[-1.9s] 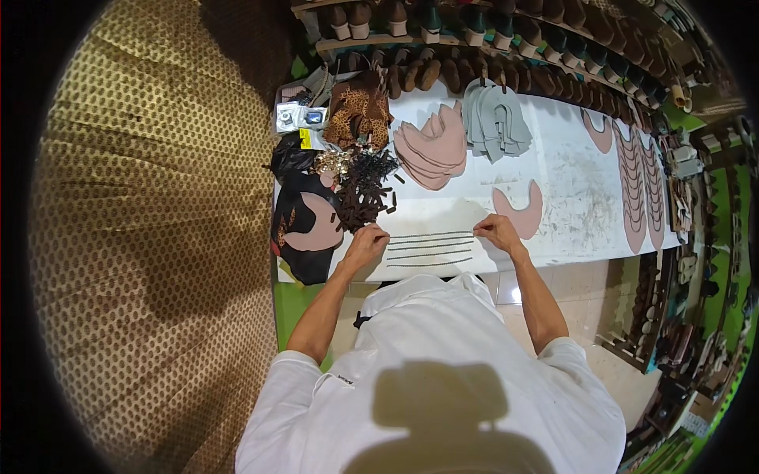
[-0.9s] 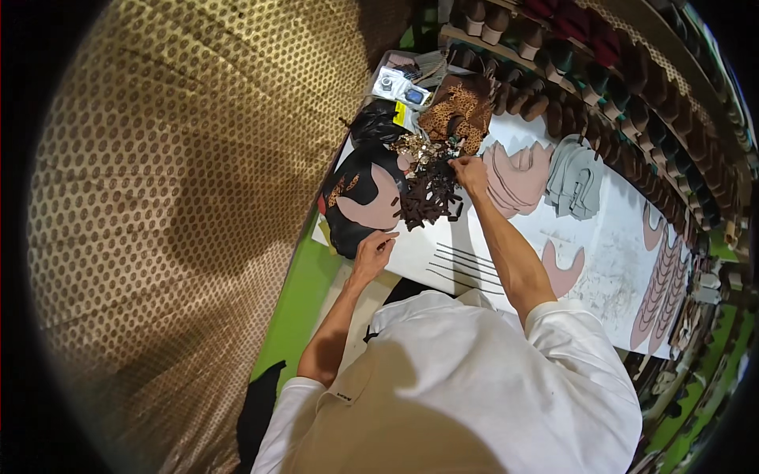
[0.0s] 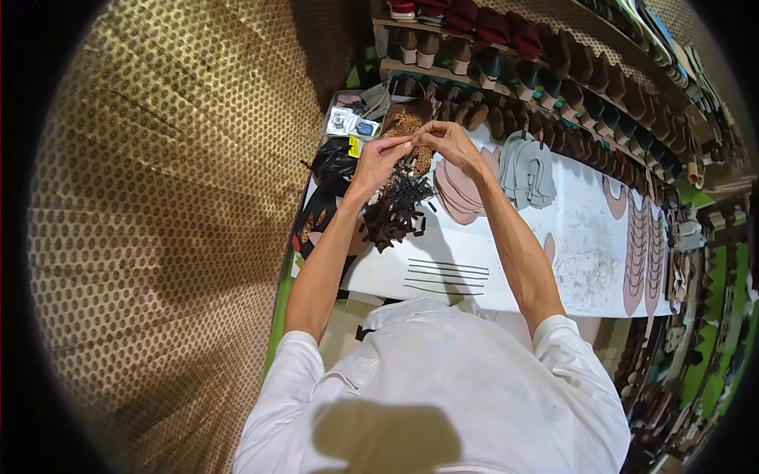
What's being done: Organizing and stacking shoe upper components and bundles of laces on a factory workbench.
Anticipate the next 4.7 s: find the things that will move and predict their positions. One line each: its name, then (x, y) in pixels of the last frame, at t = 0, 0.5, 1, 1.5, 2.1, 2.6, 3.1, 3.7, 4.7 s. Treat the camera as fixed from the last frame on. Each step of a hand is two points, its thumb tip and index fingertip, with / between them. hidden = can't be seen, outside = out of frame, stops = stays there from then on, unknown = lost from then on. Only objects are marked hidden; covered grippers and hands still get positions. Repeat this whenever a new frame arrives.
thin dark trim strip: (415, 142) (442, 200) (450, 255) stops
left hand: (410, 146)/(412, 138) (420, 202)/(422, 199) (421, 257)/(421, 252) (414, 252)/(416, 248) (410, 257)/(408, 255) (403, 230)/(401, 226) (406, 206)/(401, 203) (417, 154)/(413, 151) (424, 207)/(424, 197)
right hand: (418, 139)/(415, 139) (464, 203)/(461, 205) (478, 257)/(476, 258) (490, 258)/(492, 255) (489, 265)/(490, 263) (496, 259)/(496, 256) (500, 263)/(501, 259) (479, 213)/(478, 206) (491, 243)/(491, 240)

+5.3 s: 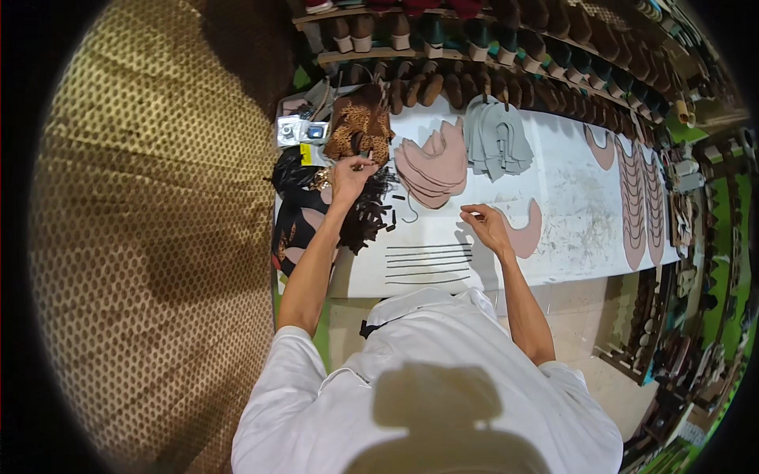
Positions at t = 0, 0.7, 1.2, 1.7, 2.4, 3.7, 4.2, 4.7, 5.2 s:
thin dark trim strip: (375, 175) (385, 155) (434, 210) (432, 233) (431, 234) stops
left hand: (375, 168)/(370, 165) (387, 151)/(387, 150) (406, 218)/(408, 216) (402, 238)/(402, 235) (390, 238)/(390, 233) (374, 215)/(372, 211) (357, 186)/(353, 182) (348, 143)/(344, 138) (359, 142)/(358, 138)
right hand: (462, 214)/(462, 210) (384, 151)/(384, 142) (463, 202)/(457, 201) (463, 234)/(463, 229) (473, 236)/(473, 231) (480, 230)/(480, 227) (484, 229)/(484, 226) (438, 183)/(438, 177) (366, 151)/(367, 148)

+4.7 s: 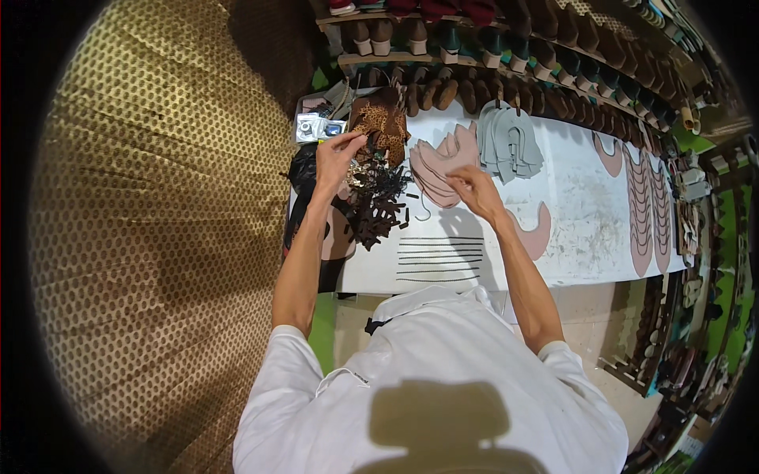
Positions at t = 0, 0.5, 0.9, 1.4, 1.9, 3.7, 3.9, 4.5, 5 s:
thin dark trim strip: (368, 148) (380, 145) (374, 151) (387, 161) (442, 215) (443, 231) stops
left hand: (365, 139)/(361, 135) (376, 139)/(374, 135) (363, 148)/(360, 144) (367, 160)/(367, 159) (411, 217)/(413, 216) (401, 234)/(400, 230) (399, 236)/(399, 234) (398, 229)/(402, 221) (392, 191)/(393, 181)
right hand: (450, 181)/(450, 176) (382, 147)/(383, 145) (385, 155)/(391, 147) (406, 163)/(404, 164) (470, 213)/(468, 213) (486, 234)/(485, 232) (486, 236)/(485, 233) (495, 230)/(493, 226) (493, 227)/(492, 223)

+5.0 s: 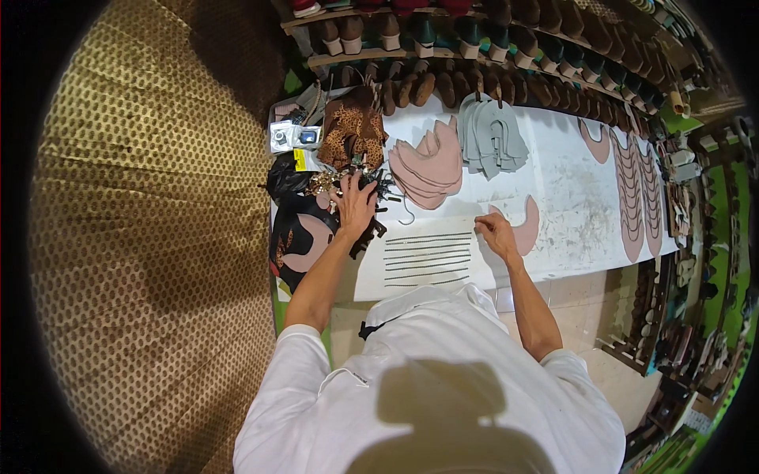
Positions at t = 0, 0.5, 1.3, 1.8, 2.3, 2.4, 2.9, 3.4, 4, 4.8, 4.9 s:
thin dark trim strip: hidden (364, 172) (419, 198) (427, 224) stops
left hand: (374, 195)/(374, 184) (362, 163)/(360, 160) (397, 204)/(400, 199) (399, 229)/(398, 225) (393, 232)/(394, 227) (388, 228)/(388, 222) (387, 233)/(387, 229) (386, 229)/(387, 225) (384, 214)/(381, 213) (386, 196)/(379, 188) (381, 193)/(374, 188)
right hand: (480, 224)/(478, 220) (465, 207)/(464, 201) (433, 195)/(436, 202) (455, 220)/(457, 221) (463, 221)/(466, 220) (471, 217)/(474, 214) (475, 225)/(474, 222) (477, 223)/(477, 221) (449, 216)/(449, 211) (406, 197)/(411, 196) (402, 195)/(406, 194)

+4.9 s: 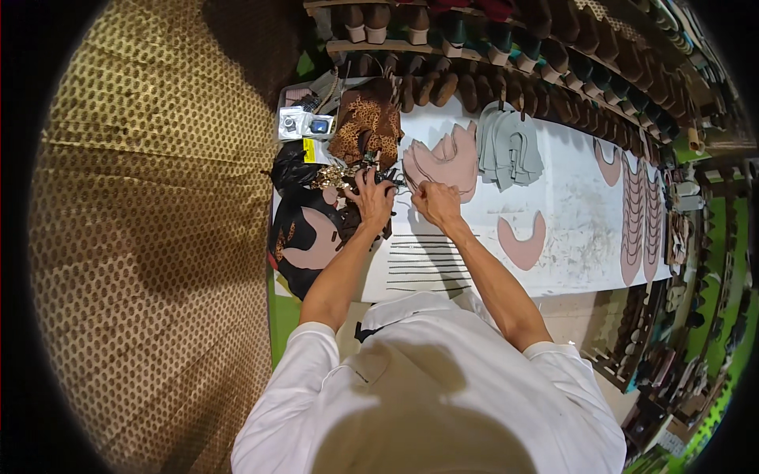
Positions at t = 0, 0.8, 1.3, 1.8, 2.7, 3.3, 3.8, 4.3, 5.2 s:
thin dark trim strip: (414, 204) (371, 155) (382, 155) (425, 186) (447, 225) stops
thin dark trim strip: (428, 290) (428, 290) (428, 290) (428, 290) (428, 290) (428, 290) (428, 290) (428, 290) (447, 287)
left hand: (394, 191)/(388, 185) (368, 150)/(365, 148) (361, 146)/(363, 150) (383, 182)/(387, 176) (405, 223)/(407, 221) (405, 224)/(406, 220) (402, 226)/(405, 218) (396, 233)/(400, 220) (459, 289)/(467, 272)
right hand: (417, 197)/(421, 196) (367, 156)/(372, 148) (390, 153)/(389, 150) (458, 190)/(455, 192) (477, 227)/(487, 230) (485, 239)/(493, 241) (480, 249)/(489, 251) (479, 260)/(486, 260) (472, 287)/(473, 285)

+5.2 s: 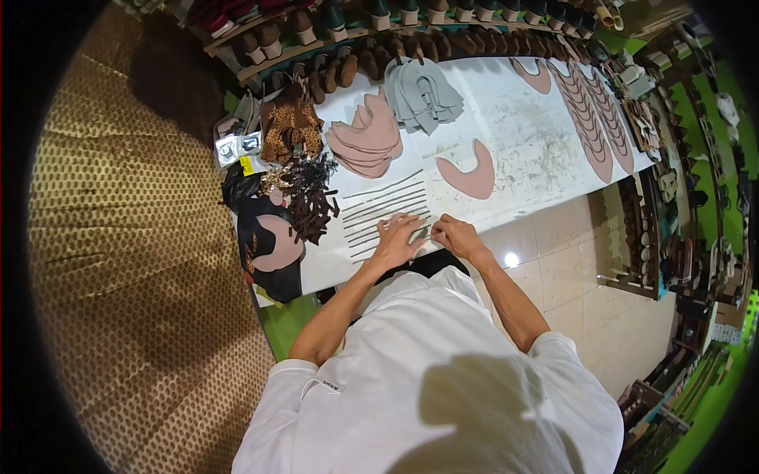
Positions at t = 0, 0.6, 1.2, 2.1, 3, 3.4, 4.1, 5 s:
thin dark trim strip: (409, 244) (476, 204) (485, 189) (479, 184) (466, 174) stops
left hand: (423, 242)/(423, 223) (449, 211)/(446, 211) (448, 186)/(447, 187) (428, 187)/(432, 172) (430, 186)/(435, 172) (430, 188)/(434, 173) (430, 183)/(434, 165) (429, 185)/(435, 166)
right hand: (435, 236)/(437, 234) (503, 204)/(504, 203) (519, 201)/(519, 202) (457, 186)/(456, 183) (441, 164)/(442, 164) (440, 164)/(441, 164) (441, 166)/(443, 163) (454, 168)/(454, 167)

